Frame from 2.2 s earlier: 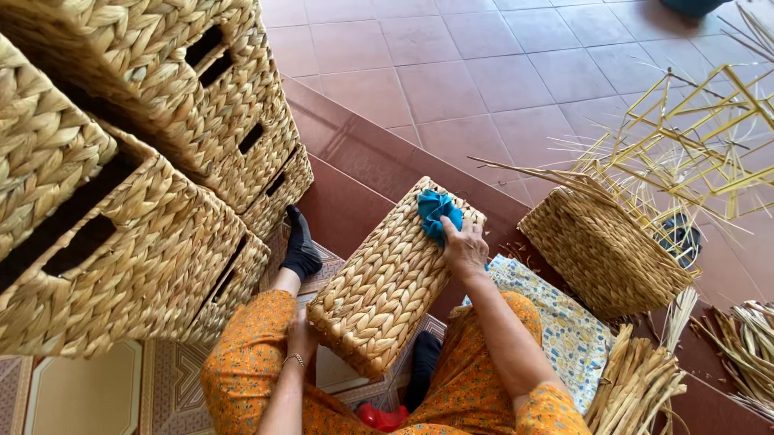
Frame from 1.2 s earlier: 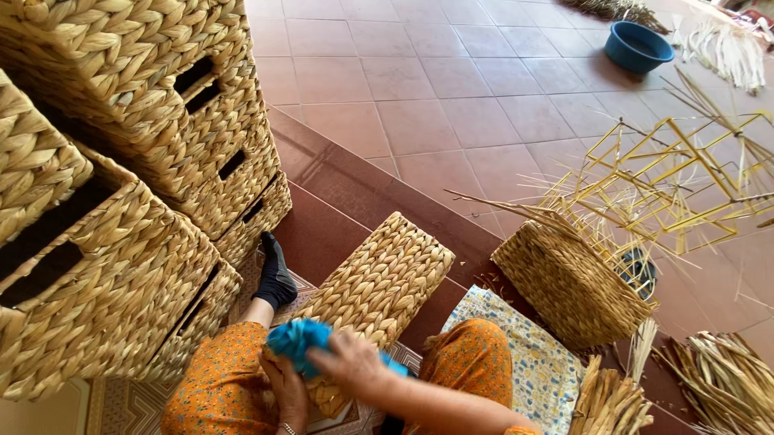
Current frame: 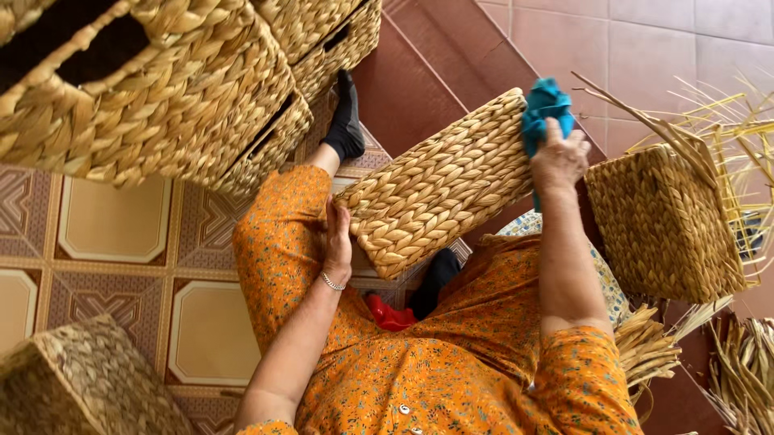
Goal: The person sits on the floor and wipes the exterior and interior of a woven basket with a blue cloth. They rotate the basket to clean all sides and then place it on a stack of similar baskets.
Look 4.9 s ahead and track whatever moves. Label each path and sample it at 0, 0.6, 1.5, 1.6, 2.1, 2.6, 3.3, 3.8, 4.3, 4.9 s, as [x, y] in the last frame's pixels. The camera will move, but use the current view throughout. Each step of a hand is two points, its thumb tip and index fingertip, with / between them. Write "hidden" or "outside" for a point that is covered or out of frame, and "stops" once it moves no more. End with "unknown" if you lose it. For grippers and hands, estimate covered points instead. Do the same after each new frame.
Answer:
rectangular woven basket: [441, 181] [447, 178] [443, 182] [435, 184] [453, 173] [445, 185] [441, 188] [447, 183] [457, 177] [444, 196]
blue cloth: [545, 116] [421, 184] [502, 163] [540, 139] [336, 204] [478, 139] [547, 152] [463, 189] [361, 208] [550, 148]
left hand: [339, 209]/[327, 199] [339, 207]/[328, 195] [340, 205]/[327, 195] [336, 205]/[325, 194] [324, 203]/[331, 194] [333, 205]/[325, 196] [338, 206]/[327, 196] [343, 208]/[329, 196] [335, 207]/[344, 194] [334, 205]/[332, 193]
right hand: [541, 138]/[548, 118] [453, 209]/[429, 192] [508, 195]/[506, 169] [540, 166]/[543, 143] [374, 235]/[344, 217] [481, 171]/[476, 155] [536, 178]/[546, 156] [476, 220]/[463, 201] [394, 238]/[367, 221] [545, 164]/[549, 145]

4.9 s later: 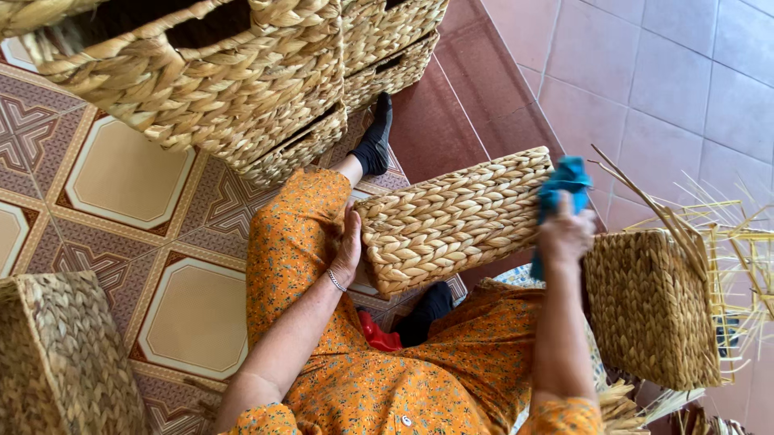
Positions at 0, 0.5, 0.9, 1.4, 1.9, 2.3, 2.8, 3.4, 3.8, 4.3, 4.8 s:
rectangular woven basket: [457, 221] [462, 212] [471, 214] [469, 216] [479, 194] [469, 237] [479, 239] [487, 242] [466, 243] [492, 211] [508, 211]
blue cloth: [562, 193] [464, 203] [458, 215] [570, 213] [407, 219] [598, 250] [417, 229] [582, 266] [577, 280] [550, 232] [501, 204]
left hand: [353, 212]/[350, 201] [363, 219]/[352, 205] [392, 236]/[361, 205] [392, 217]/[368, 185] [389, 190]/[371, 169] [396, 244]/[368, 213] [402, 249]/[375, 214] [459, 256]/[463, 213] [530, 230]/[508, 230] [433, 161]/[432, 171] [447, 177]/[445, 177]
right hand: [555, 207]/[562, 191] [468, 237]/[468, 220] [459, 244]/[456, 229] [559, 232]/[575, 216] [419, 253]/[408, 229] [587, 259]/[613, 245] [431, 267]/[421, 240] [578, 270]/[592, 259] [580, 279]/[591, 266] [531, 267]/[545, 238] [507, 237]/[508, 216]

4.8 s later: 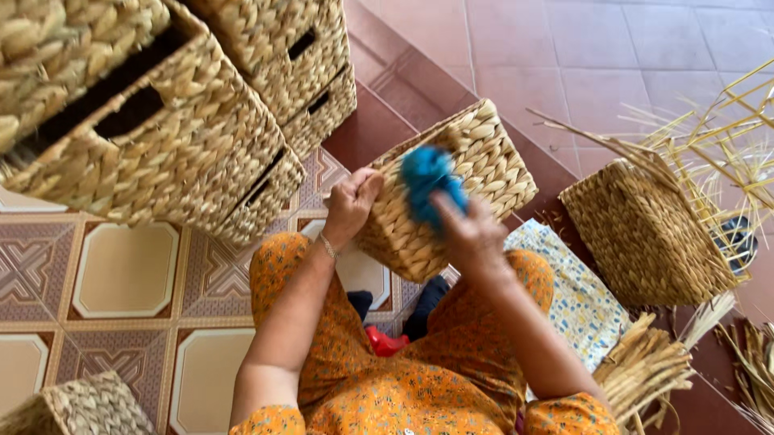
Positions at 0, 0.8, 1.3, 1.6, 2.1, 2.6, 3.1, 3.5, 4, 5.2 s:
rectangular woven basket: [441, 190] [419, 195] [430, 195] [415, 203] [426, 202] [426, 198] [408, 204] [441, 189] [415, 187] [372, 190]
blue cloth: [431, 185] [512, 158] [375, 217] [514, 151] [411, 212] [373, 213] [514, 157] [360, 188] [486, 170] [472, 209]
left hand: [376, 178]/[379, 180] [365, 164]/[361, 192] [362, 165]/[360, 192] [371, 169]/[368, 196] [360, 166]/[361, 192] [355, 157]/[353, 186] [363, 163]/[357, 193] [342, 164]/[358, 179] [356, 151]/[352, 178] [386, 117]/[365, 136]
right hand: [449, 212]/[438, 192] [502, 178]/[517, 156] [404, 254]/[385, 231] [508, 162]/[523, 136] [432, 244]/[419, 219] [389, 246]/[379, 231] [510, 166]/[524, 145] [376, 234]/[352, 205] [478, 205]/[486, 185] [475, 223]/[474, 201]

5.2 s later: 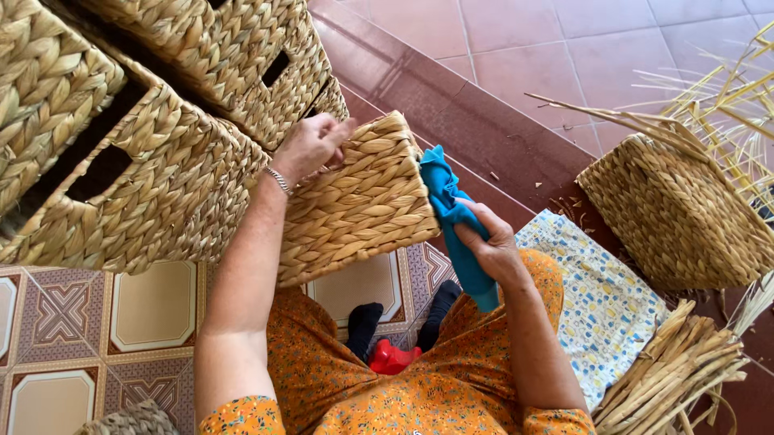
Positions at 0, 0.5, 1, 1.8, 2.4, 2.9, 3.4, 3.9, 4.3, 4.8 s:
rectangular woven basket: [351, 199] [360, 203] [398, 215] [381, 219] [375, 231] [382, 223] [391, 179] [403, 197] [401, 201] [402, 205]
blue cloth: [452, 211] [477, 221] [411, 198] [394, 187] [434, 168] [373, 222] [518, 190] [468, 211] [374, 273] [472, 216]
left hand: [354, 124]/[339, 144] [408, 141]/[381, 150] [325, 202]/[319, 210] [280, 231]/[286, 240] [284, 236]/[293, 248] [287, 230]/[294, 233] [393, 244]/[382, 248] [392, 289]/[379, 286] [345, 261]/[334, 259] [345, 255]/[334, 253]
right hand: [456, 226]/[454, 203] [480, 229]/[485, 200] [409, 227]/[414, 199] [396, 217]/[395, 197] [432, 186]/[438, 166] [389, 247]/[377, 228] [518, 199]/[529, 181] [463, 228]/[468, 211] [396, 294]/[376, 275] [472, 231]/[476, 213]

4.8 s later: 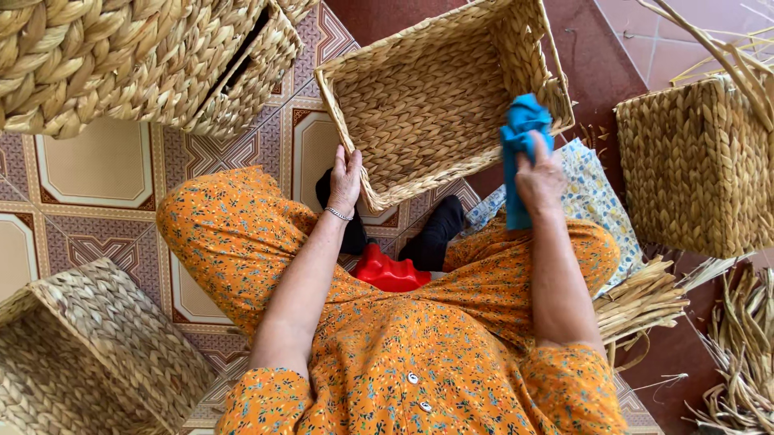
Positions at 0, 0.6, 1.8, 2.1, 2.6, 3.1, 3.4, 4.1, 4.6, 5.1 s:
rectangular woven basket: [441, 99] [443, 114] [428, 109] [432, 111] [429, 110] [428, 116] [428, 95] [434, 103] [450, 96] [444, 97]
blue cloth: [525, 135] [599, 143] [618, 149] [629, 146] [628, 140] [570, 143] [476, 146] [537, 82] [345, 55] outside
left hand: [359, 150]/[343, 141] [472, 179]/[485, 164] [474, 171]/[472, 169] [509, 164]/[519, 147] [512, 161]/[516, 156] [500, 175]/[504, 157] [351, 175]/[320, 152] [349, 149]/[334, 134] [369, 151]/[342, 135] [368, 151]/[337, 132]
right hand: [518, 155]/[531, 132] [601, 146]/[621, 131] [622, 150]/[641, 136] [633, 151]/[656, 136] [630, 151]/[653, 135] [571, 150]/[591, 130] [467, 161]/[476, 139] [534, 93]/[556, 62] [355, 85]/[344, 56] [505, 0]/outside

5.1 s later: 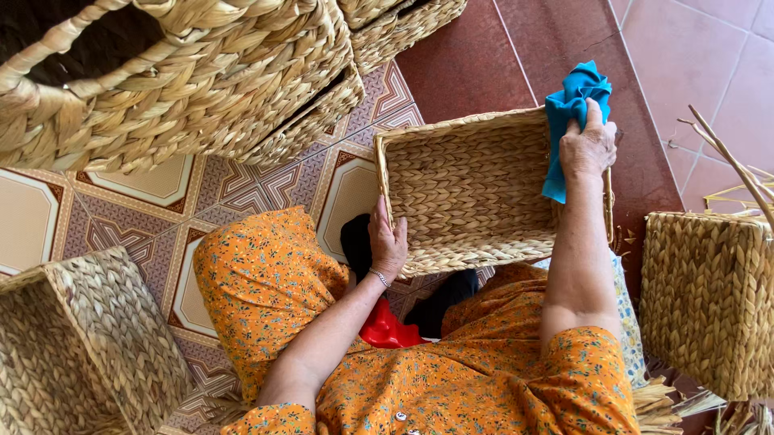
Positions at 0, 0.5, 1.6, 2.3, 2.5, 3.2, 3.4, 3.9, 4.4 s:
blue cloth: [576, 109] [394, 125] [592, 229] [380, 172] [381, 235] [556, 260] [447, 270] [632, 276] [619, 280]
left hand: [405, 219]/[379, 195] [404, 219]/[378, 197] [376, 212]/[379, 196] [356, 206]/[389, 193] [355, 203]/[399, 199] [399, 208]/[374, 191] [394, 208]/[371, 190] [489, 266]/[491, 259] [498, 263]/[500, 260]
right hand: [570, 116]/[586, 96] [418, 154]/[396, 129] [572, 241]/[585, 236] [384, 204]/[382, 167] [394, 268]/[386, 236] [544, 273]/[562, 251] [441, 297]/[447, 270] [629, 282]/[652, 264] [618, 286]/[644, 274]

